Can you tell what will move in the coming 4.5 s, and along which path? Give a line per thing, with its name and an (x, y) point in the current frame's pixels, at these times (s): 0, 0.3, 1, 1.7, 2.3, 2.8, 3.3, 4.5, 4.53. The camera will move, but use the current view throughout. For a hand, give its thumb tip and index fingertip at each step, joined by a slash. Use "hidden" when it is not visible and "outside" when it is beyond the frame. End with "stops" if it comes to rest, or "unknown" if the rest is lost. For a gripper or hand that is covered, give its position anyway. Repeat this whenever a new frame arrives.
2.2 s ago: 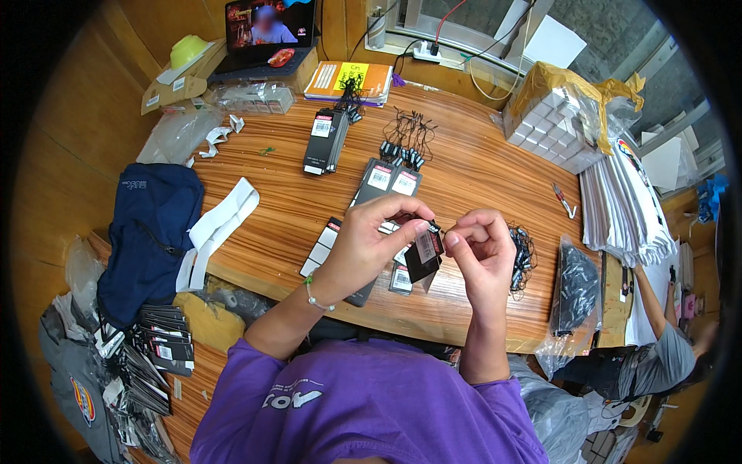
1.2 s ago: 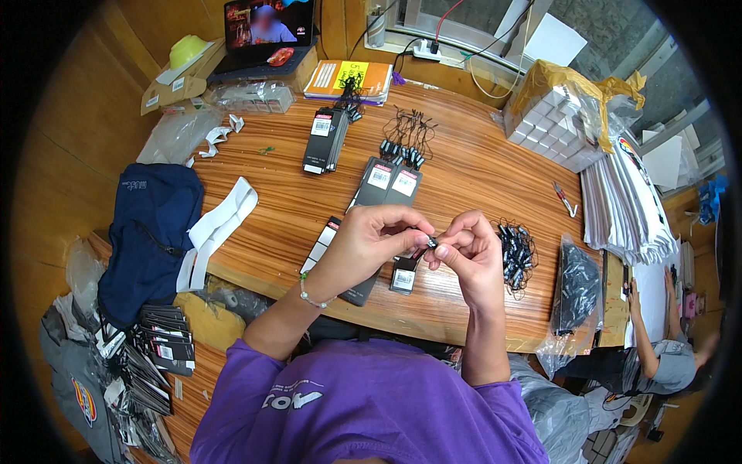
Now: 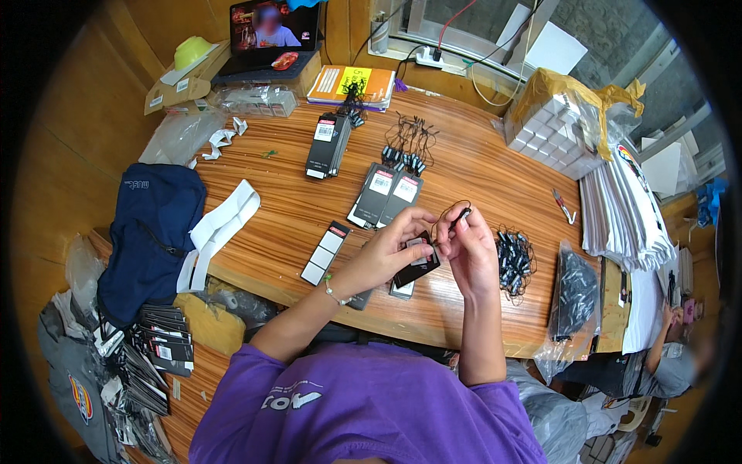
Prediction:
black hang tag with barcode label and cord: (415, 264) (408, 271) (375, 194) stops
black hang tag: hidden hidden (363, 276) (363, 276) (364, 275) (378, 288) (391, 280) (452, 274) (449, 281)
small barcode tag: hidden hidden (408, 257) (408, 257) (409, 258) (391, 275) (396, 266) (454, 273) (455, 277)
black cord with plastic seal: hidden hidden hidden hidden hidden hidden (512, 281) (479, 260) (473, 259)
left hand: (431, 249)/(436, 219) (428, 255)/(435, 236) (382, 172)/(379, 163) (377, 256)/(381, 220) (367, 270)/(376, 240) (374, 270)/(378, 253) (387, 266)/(388, 249) (453, 271)/(460, 262) (454, 272)/(459, 263)
right hand: (465, 216)/(453, 217) (492, 196)/(480, 198) (451, 96)/(445, 97) (422, 115)/(421, 112) (409, 263)/(423, 249) (396, 279)/(406, 256) (514, 284)/(522, 284) (513, 266)/(511, 256) (523, 267)/(520, 257)

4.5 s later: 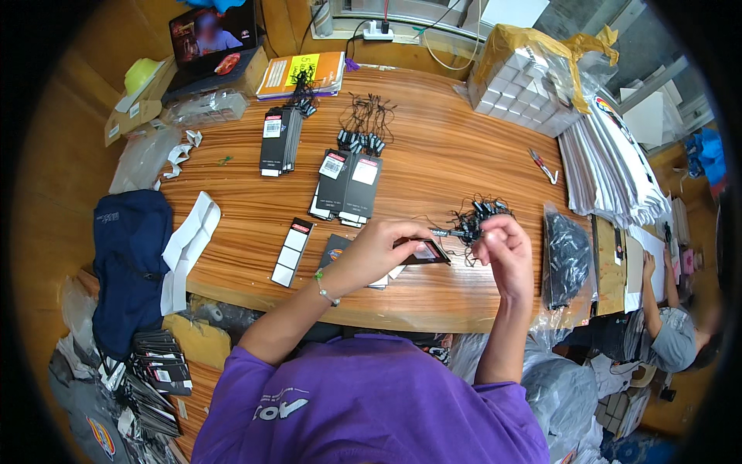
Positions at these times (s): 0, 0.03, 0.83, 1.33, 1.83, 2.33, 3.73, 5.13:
black hang tag: (424, 252) (421, 259) (392, 280) (370, 222) (378, 214) (379, 218) (372, 234) (345, 220)
small barcode tag: (424, 251) (426, 256) (396, 273) (371, 210) (375, 210) (376, 217) hidden (340, 218)
black cord with plastic seal: (450, 233) (442, 234) (422, 240) (441, 224) (396, 223) hidden (395, 216) (363, 211)
left hand: (424, 249)/(431, 238) (424, 250)/(430, 239) (396, 268)/(407, 255) (367, 212)/(370, 192) (368, 215)/(372, 195) (375, 220)/(379, 201) (372, 229)/(385, 218) (338, 225)/(334, 211)
right hand: (489, 236)/(485, 225) (500, 236)/(495, 226) (493, 224)/(499, 210) (464, 209)/(460, 212) (393, 228)/(399, 229) (394, 219)/(398, 223) (400, 217)/(397, 217) (363, 224)/(366, 203)

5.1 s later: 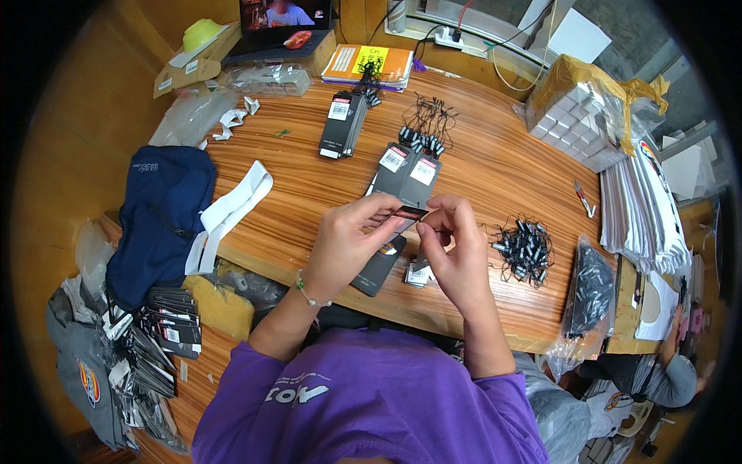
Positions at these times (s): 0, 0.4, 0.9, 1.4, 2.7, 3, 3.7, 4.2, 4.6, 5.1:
black hang tag: (407, 218) (413, 224) (416, 251) (419, 251) (416, 251) (414, 240) (419, 229) (409, 244) (411, 262) (406, 243)
small barcode tag: (406, 215) hidden hidden hidden (426, 239) (417, 237) hidden hidden (415, 258) (420, 234)
black cord with plastic seal: (428, 212) (431, 218) (438, 215) (455, 222) (458, 215) (417, 219) (419, 218) (420, 224) (423, 241) (428, 203)
left hand: (399, 222)/(398, 207) (414, 227)/(419, 211) (418, 232)/(433, 223) (411, 235)/(416, 230) (424, 236)/(425, 223) (419, 229)/(418, 214) (418, 227)/(419, 210) (420, 231)/(422, 217) (419, 248)/(423, 235) (409, 194)/(412, 170)
right hand: (425, 225)/(432, 205) (434, 223)/(448, 205) (446, 212)/(441, 208) (485, 193)/(477, 196) (514, 188)/(507, 184) (470, 203)/(468, 190) (438, 224)/(447, 214) (434, 226)/(444, 217) (431, 240)/(440, 218) (427, 211)/(411, 229)

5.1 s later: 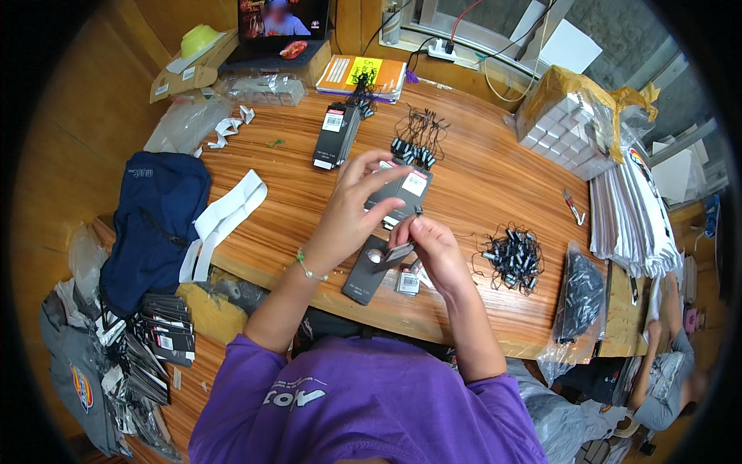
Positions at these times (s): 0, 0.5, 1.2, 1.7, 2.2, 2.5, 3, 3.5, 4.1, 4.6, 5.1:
black hang tag: (397, 253) (402, 238) (380, 195) (381, 187) stops
small barcode tag: (409, 244) (413, 226) (393, 186) (382, 167) stops
black cord with plastic seal: (417, 213) (441, 188) (412, 138) hidden hidden hidden hidden hidden hidden hidden hidden
black cord with plastic seal: hidden hidden hidden hidden hidden hidden hidden (484, 249) (515, 250) (527, 250) (551, 232)
left hand: (398, 206)/(401, 182) (412, 221)/(415, 202) (412, 178)/(409, 160) (282, 346)/(285, 355) (285, 388)/(291, 393) (278, 374)/(283, 380) (273, 374)/(277, 379) (282, 404)/(281, 409) (440, 261)/(440, 256) (425, 272)/(430, 256) (432, 261)/(440, 252)
right hand: (416, 221)/(401, 239) (455, 170)/(437, 176) (435, 102)/(428, 111) (435, 112)/(438, 116) (483, 145)/(477, 140) (510, 203)/(502, 198) (505, 246)/(505, 241) (484, 248)/(485, 245) (515, 253)/(522, 252) (536, 239)/(534, 233) (562, 226)/(564, 215)

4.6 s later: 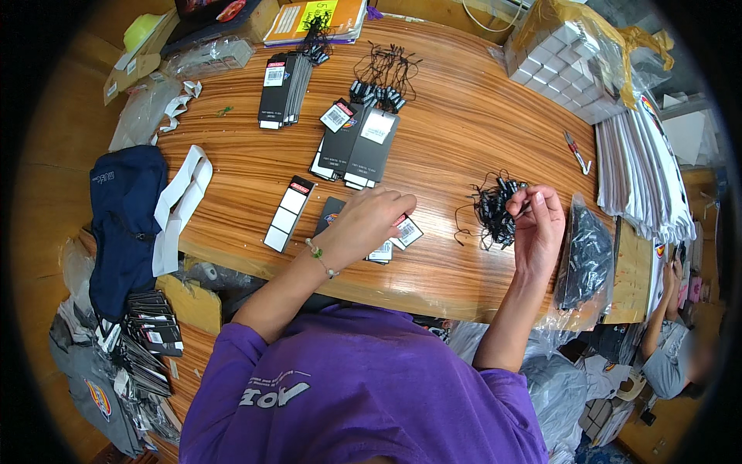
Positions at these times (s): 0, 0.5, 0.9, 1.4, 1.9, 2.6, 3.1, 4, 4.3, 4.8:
black cord with plastic seal: (523, 209) (554, 191) (617, 188) (617, 163) (595, 189) (566, 182) (543, 177) (531, 193) (534, 196) (555, 203)
small barcode tag: (406, 232) (402, 230) (396, 237) (395, 240) (400, 242) (396, 219) (393, 225) (459, 195) (457, 199) (446, 197)
left hand: (402, 233)/(406, 214) (406, 222)/(415, 211) (402, 231)/(408, 218) (397, 233)/(405, 220) (399, 234)/(406, 223) (392, 213)/(396, 202) (392, 217)/(396, 206) (491, 212)/(486, 190) (483, 210)/(475, 203) (477, 201)/(475, 201)
right hand: (535, 195)/(532, 188) (568, 183)/(571, 170) (653, 184)/(662, 171) (659, 161)/(659, 144) (637, 148)/(628, 123) (589, 166)/(583, 155) (605, 149)/(601, 138) (629, 163)/(627, 153) (636, 176)/(637, 164) (656, 203)/(662, 197)

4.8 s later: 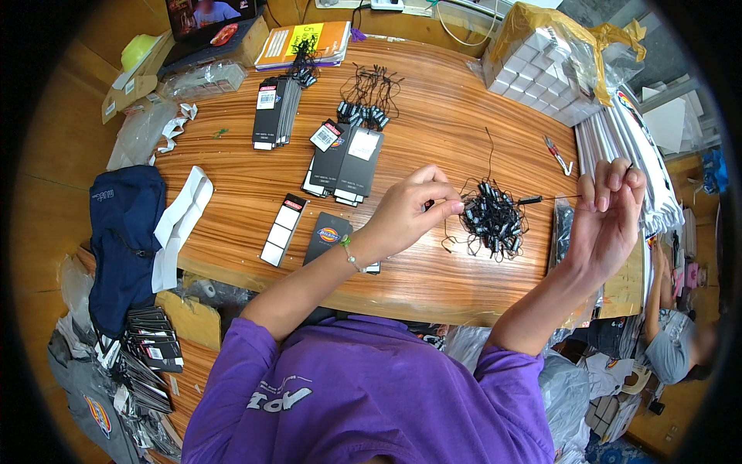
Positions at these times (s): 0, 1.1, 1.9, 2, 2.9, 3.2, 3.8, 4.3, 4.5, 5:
black cord with plastic seal: (530, 201) (427, 217) (452, 223) (457, 219) (420, 213) (412, 224) (411, 219) hidden hidden hidden
small barcode tag: (428, 205) hidden (438, 195) (438, 198) (388, 224) (372, 231) (373, 223) (376, 221) (376, 218) hidden
black hang tag: (327, 239) (327, 239) (327, 239) (327, 239) (322, 246) (365, 243) (371, 230) (371, 231) (372, 226) (365, 196)
left hand: (458, 207)/(456, 207) (430, 181)/(433, 200) (457, 206)/(465, 150) (454, 207)/(464, 152) (322, 235)/(319, 218) (363, 230)/(361, 205) (365, 219)/(372, 197) (370, 222)/(374, 199) (372, 226)/(378, 203) (373, 232)/(383, 222)
right hand: (628, 186)/(632, 179) (467, 232)/(470, 227) (463, 201)/(463, 197) (455, 202)/(456, 198) (406, 217)/(410, 220) (391, 222)/(399, 221) (402, 218)/(403, 212) (393, 217)/(395, 213) (393, 216)/(395, 212) (401, 213)/(396, 199)

